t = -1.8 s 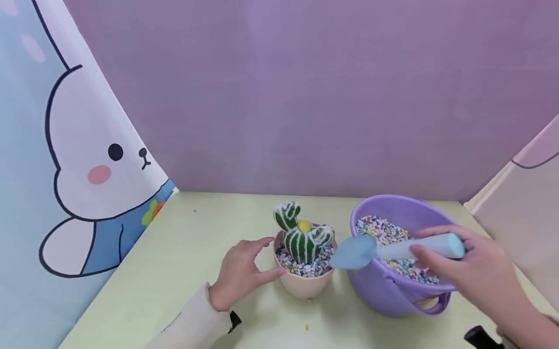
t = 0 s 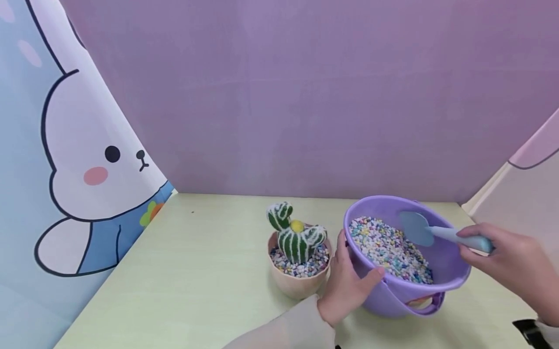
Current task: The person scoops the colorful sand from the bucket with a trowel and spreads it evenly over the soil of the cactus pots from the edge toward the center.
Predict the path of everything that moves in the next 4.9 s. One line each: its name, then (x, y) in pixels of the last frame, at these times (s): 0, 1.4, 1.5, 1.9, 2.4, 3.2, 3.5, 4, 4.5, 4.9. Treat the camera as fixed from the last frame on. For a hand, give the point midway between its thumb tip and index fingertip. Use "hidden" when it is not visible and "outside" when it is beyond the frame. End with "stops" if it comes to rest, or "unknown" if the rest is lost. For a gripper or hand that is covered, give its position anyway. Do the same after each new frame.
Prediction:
light blue plastic trowel: (444, 234) (416, 253) (417, 255) (429, 254) (423, 254) (433, 254) (436, 252) stops
right hand: (460, 242) (442, 277) (444, 280) (458, 265) (452, 257) (470, 257) (474, 255) (481, 252) (479, 250) (482, 254)

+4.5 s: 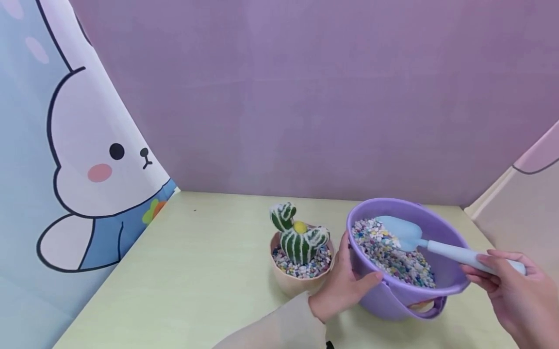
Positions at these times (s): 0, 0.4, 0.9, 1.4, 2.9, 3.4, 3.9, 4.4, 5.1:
light blue plastic trowel: (440, 248) (441, 251) (438, 256) (427, 265) (375, 282) (368, 274) (363, 271) (359, 268) (349, 262)
left hand: (362, 248) (363, 251) (343, 271) (312, 288) (263, 242) (278, 241) (279, 245) (273, 260) (278, 250)
right hand: (482, 254) (484, 259) (484, 264) (470, 272) (408, 284) (398, 270) (393, 264) (383, 264) (366, 255)

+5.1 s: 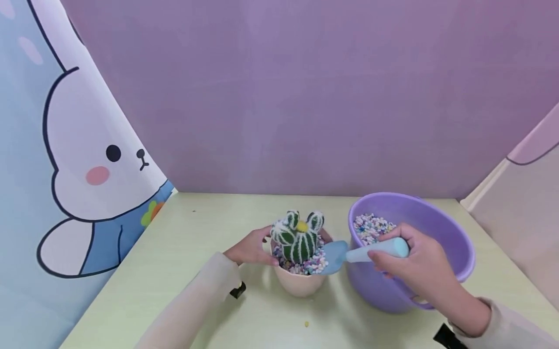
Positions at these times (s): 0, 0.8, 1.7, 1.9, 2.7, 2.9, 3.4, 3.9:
light blue plastic trowel: (356, 255) (352, 260) (359, 250) (361, 245) (446, 214) (478, 212) (468, 217) (454, 222)
cactus in a pink pot: (300, 257) (299, 260) (302, 257) (299, 257) (297, 242) stops
left hand: (284, 247) (277, 255) (283, 252) (278, 256) (261, 240) (240, 239) (196, 235) (199, 239)
right hand: (372, 248) (368, 252) (375, 237) (378, 234) (488, 210) (522, 205) (498, 202) (475, 203)

